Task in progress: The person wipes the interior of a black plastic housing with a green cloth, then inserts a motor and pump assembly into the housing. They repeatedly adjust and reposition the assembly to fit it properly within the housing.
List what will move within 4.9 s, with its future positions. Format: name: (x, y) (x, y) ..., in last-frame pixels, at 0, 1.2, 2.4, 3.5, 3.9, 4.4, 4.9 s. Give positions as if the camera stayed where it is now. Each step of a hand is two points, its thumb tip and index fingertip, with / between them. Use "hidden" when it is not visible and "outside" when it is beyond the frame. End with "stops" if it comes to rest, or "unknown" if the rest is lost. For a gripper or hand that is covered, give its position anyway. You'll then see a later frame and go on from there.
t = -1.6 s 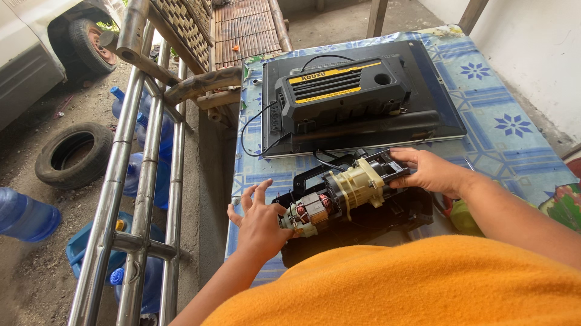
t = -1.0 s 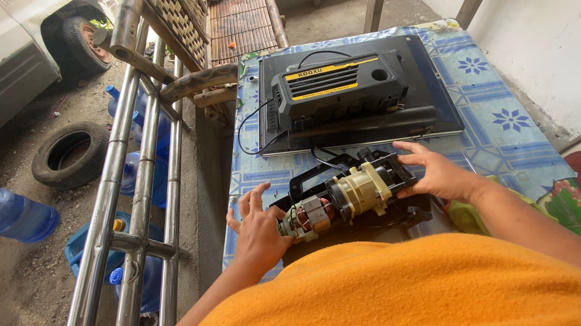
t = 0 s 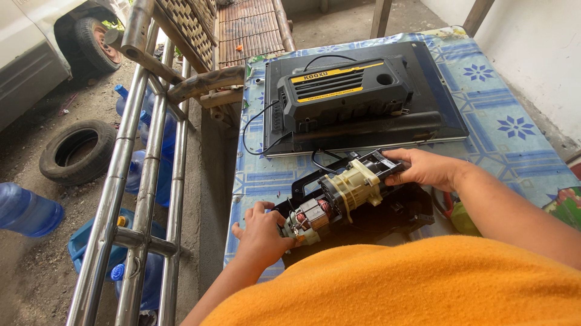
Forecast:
motor and pump assembly: (340, 197) (347, 201) (359, 199) (359, 199) (359, 198) (346, 182) (345, 182)
left hand: (295, 244)/(283, 228) (293, 244)/(283, 230) (305, 236)/(295, 215) (306, 238)/(297, 214) (305, 234)/(296, 211) (295, 213)/(290, 193) (296, 214)/(289, 197)
right hand: (383, 182)/(379, 155) (401, 192)/(393, 164) (408, 192)/(408, 170) (410, 189)/(407, 171) (411, 190)/(412, 170) (397, 169)/(388, 162) (395, 166)/(386, 163)

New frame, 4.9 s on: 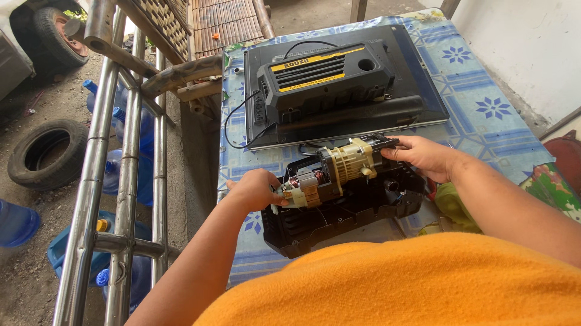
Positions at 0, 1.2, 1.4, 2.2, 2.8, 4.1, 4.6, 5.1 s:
motor and pump assembly: (333, 171) (327, 159) (326, 155) (340, 175) (342, 189) (339, 190) (340, 190) (332, 175)
left hand: (285, 207)/(278, 189) (285, 205)/(274, 185) (281, 201)/(270, 183) (295, 219)/(282, 204) (283, 222)/(281, 200) (291, 240)/(269, 197) (289, 230)/(274, 197) (288, 222)/(272, 203)
right hand: (383, 153)/(373, 150) (365, 122)/(363, 125) (369, 113)/(364, 116) (390, 147)/(379, 142) (410, 144)/(395, 156) (387, 213)/(389, 139) (385, 200)/(380, 164) (377, 173)/(369, 148)

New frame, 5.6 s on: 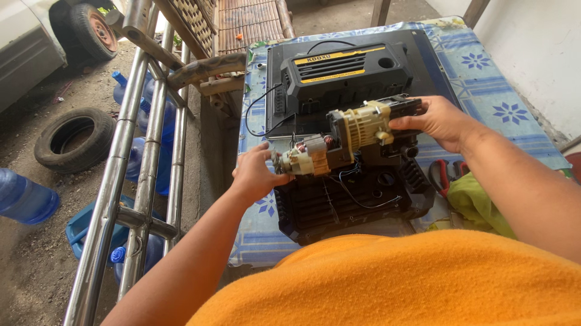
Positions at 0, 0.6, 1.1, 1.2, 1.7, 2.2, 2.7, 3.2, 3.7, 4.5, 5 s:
motor and pump assembly: (342, 139) (346, 149) (338, 152) (335, 155) (329, 172) (334, 179) stops
left hand: (289, 181)/(281, 156) (287, 174)/(278, 160) (285, 188)/(278, 177) (285, 192)/(280, 181) (280, 214)/(270, 187) (283, 221)/(272, 192) (282, 221)/(272, 193) (284, 223)/(274, 195) (282, 224)/(273, 195) (282, 222)/(271, 194) (282, 219)/(274, 192)
right hand: (394, 125)/(389, 112) (398, 133)/(392, 142) (387, 130)/(385, 137) (383, 132)/(383, 138) (375, 154)/(368, 142) (380, 171)/(373, 155) (391, 166)/(400, 148) (398, 215)/(402, 201) (402, 211)/(410, 209) (378, 224)/(385, 217) (362, 237)/(366, 226)

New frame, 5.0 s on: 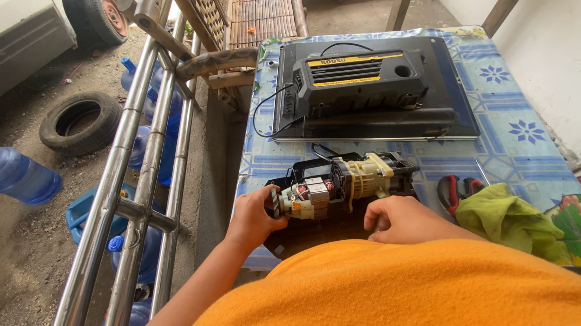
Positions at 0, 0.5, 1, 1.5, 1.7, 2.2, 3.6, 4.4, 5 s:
motor and pump assembly: (341, 185) (355, 172) (360, 174) (355, 173) (355, 175) (355, 179) (339, 178) (337, 184) (332, 182)
left hand: (286, 219)/(279, 191) (299, 199)/(289, 165) (303, 201)/(293, 166) (303, 203)/(292, 170) (302, 206)/(291, 166) (305, 209)/(293, 170) (287, 212)/(276, 184) (284, 229)/(269, 185) (279, 226)/(269, 197)
right hand: (368, 243)/(372, 232) (323, 241)/(296, 214) (339, 118)/(344, 129) (300, 149)/(304, 148) (312, 136)/(309, 128) (326, 163)/(307, 156) (336, 108)/(332, 104) (414, 159)/(403, 163) (370, 148)/(372, 152)

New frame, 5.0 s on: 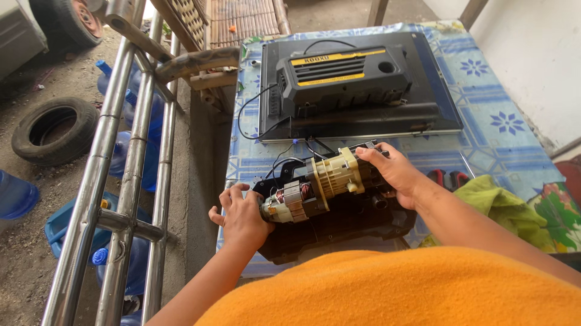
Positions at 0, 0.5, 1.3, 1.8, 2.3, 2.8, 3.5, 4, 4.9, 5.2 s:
motor and pump assembly: (322, 184) (330, 166) (310, 196) (327, 190) (363, 157) (328, 179) (322, 193) (317, 212) (319, 204) (320, 207)
left hand: (270, 230)/(259, 201) (276, 224)/(263, 207) (252, 251)/(244, 229) (273, 239)/(262, 211) (295, 179)/(291, 174) (267, 208)/(269, 193) (258, 221)/(256, 196) (256, 244)/(254, 216) (266, 249)/(259, 223) (266, 248)/(258, 219)
right hand: (357, 149)/(360, 153) (379, 119)/(380, 143) (358, 152)/(360, 179) (387, 146)/(371, 171) (424, 119)/(422, 157) (384, 140)/(380, 175) (380, 172)/(370, 194) (370, 187)/(360, 203) (364, 164)/(366, 191) (370, 175)/(367, 199)

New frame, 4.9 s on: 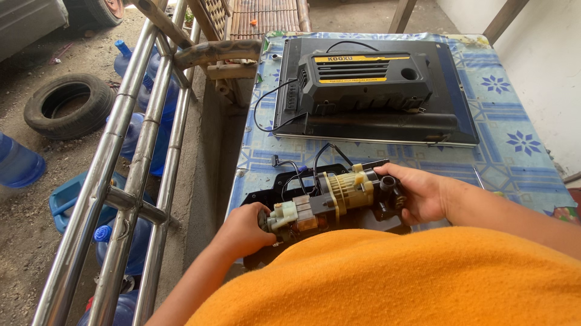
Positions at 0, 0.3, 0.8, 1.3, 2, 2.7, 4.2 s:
motor and pump assembly: (330, 201) (331, 204) (327, 209) (327, 208) (341, 196) (366, 165) (361, 172)
open black plastic housing half: (322, 219) (322, 219) (322, 219) (321, 225) (334, 214) (362, 192) (345, 198)
left hand: (273, 241)/(267, 214) (274, 240)/(267, 211) (270, 251)/(263, 219) (251, 220)/(250, 200) (291, 191)/(245, 202) (315, 159)/(286, 174) (333, 209)/(328, 163)
right hand: (379, 166)/(378, 194) (384, 178)/(378, 201) (374, 180)/(369, 205) (408, 164)/(403, 182) (413, 171)/(395, 187) (434, 139)/(417, 159) (395, 190)/(404, 144)

